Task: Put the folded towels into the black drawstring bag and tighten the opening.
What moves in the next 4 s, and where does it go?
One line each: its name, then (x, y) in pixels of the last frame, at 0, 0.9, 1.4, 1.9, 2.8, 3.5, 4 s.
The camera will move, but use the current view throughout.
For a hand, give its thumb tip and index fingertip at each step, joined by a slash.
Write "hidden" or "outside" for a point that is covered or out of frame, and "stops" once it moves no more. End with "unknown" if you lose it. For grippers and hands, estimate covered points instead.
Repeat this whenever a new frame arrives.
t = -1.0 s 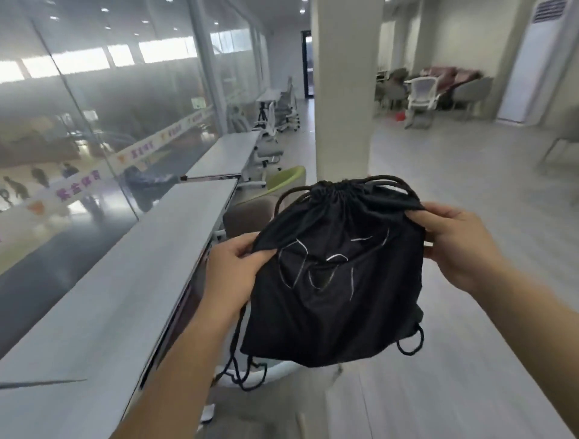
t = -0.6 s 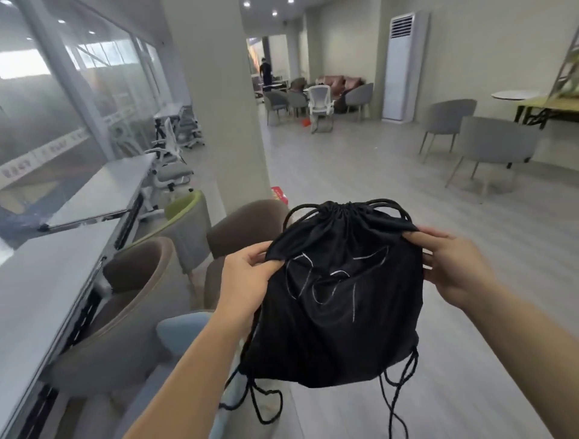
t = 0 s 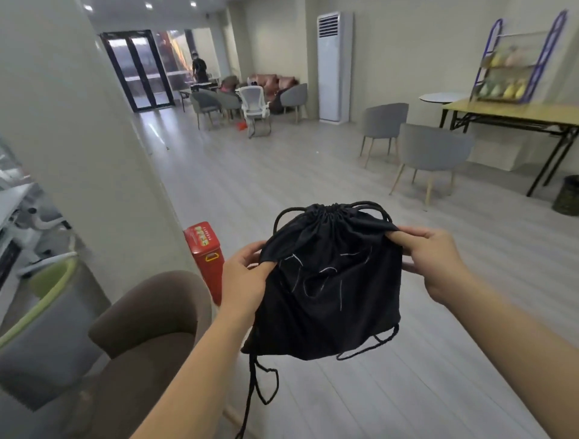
black drawstring bag: (328, 281) (266, 152) (236, 131) (187, 129) (61, 136) outside outside
left hand: (277, 252)/(274, 239) (247, 155)/(247, 149) (221, 132)/(221, 127) (174, 133)/(172, 129) (48, 137)/(44, 133) outside outside
right hand: (387, 234)/(382, 229) (281, 135)/(278, 133) (246, 119)/(244, 118) (191, 117)/(189, 117) (57, 126)/(55, 126) outside outside

